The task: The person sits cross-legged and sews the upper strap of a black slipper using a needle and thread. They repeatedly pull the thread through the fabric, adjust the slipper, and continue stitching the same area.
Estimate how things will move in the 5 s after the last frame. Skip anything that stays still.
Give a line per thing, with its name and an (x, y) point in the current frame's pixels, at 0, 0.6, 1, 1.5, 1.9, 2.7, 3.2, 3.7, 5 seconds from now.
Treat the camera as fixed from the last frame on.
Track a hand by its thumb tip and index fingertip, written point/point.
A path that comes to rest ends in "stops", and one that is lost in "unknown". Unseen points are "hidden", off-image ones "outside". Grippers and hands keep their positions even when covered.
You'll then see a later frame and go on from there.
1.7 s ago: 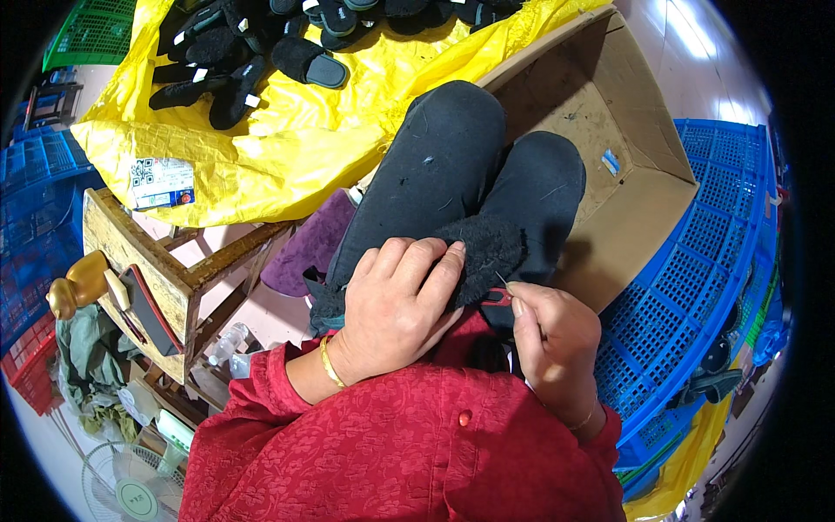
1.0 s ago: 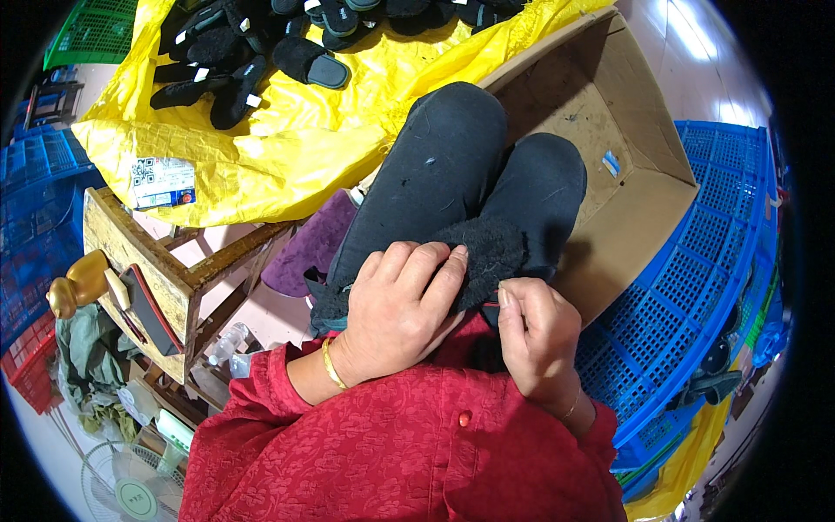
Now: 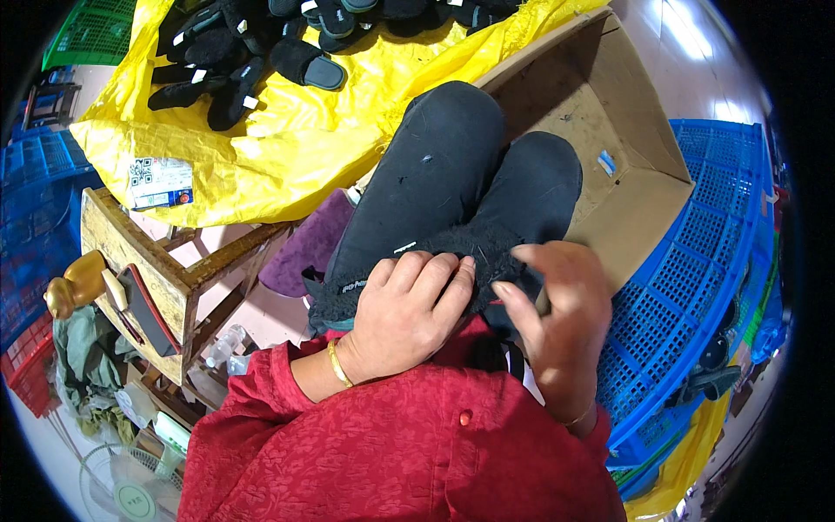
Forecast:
sewing needle with thread: (483, 256) (496, 243) (723, 276) (634, 286) (530, 292) (498, 277) (492, 276) (482, 259) hidden
left hand: (457, 294)/(468, 266) (454, 303)/(470, 266) (452, 307)/(473, 258) (446, 291)/(464, 240) (443, 297)/(458, 244) unknown
right hand: (507, 277)/(526, 255) (519, 228)/(522, 240) (738, 311)/(732, 282) unknown

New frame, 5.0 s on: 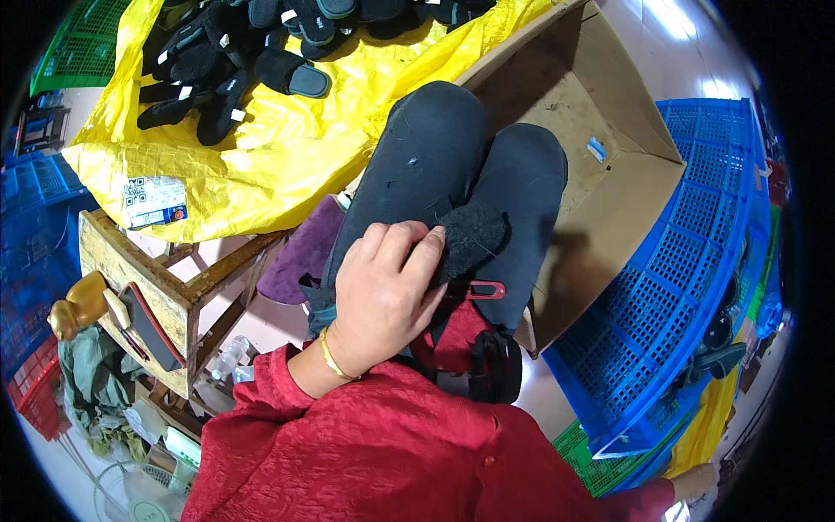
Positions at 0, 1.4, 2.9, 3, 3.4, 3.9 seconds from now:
sewing needle with thread: hidden (478, 271) hidden hidden (513, 286) (484, 274)
left hand: (429, 280)/(438, 231) (437, 298)/(445, 250) (426, 287)/(431, 236) (434, 290)/(445, 242) (435, 294)/(444, 248) (439, 297)/(444, 251)
right hand: (729, 449)/(730, 447) (481, 282)/(487, 284) unknown

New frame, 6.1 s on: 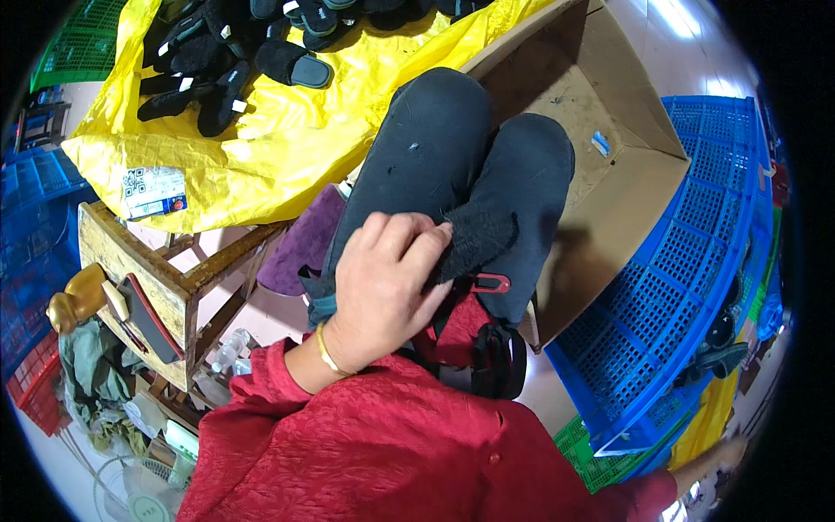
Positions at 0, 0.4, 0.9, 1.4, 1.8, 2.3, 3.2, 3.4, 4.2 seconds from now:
black fuzzy slipper: (457, 248) (448, 273) (464, 292) (446, 292) (464, 291) (453, 303) (450, 290) (448, 288) (447, 296)
sewing needle with thread: hidden hidden (513, 251) (512, 255) (512, 258) (483, 286) (497, 298) (471, 274) (475, 285)
left hand: (439, 282)/(448, 237) (448, 300)/(449, 250) (465, 281)/(464, 268) (449, 243)/(439, 247) (483, 290)/(492, 261) (482, 251)/(484, 262) (460, 231)/(466, 233) (475, 238)/(482, 241) (474, 265)/(466, 276)

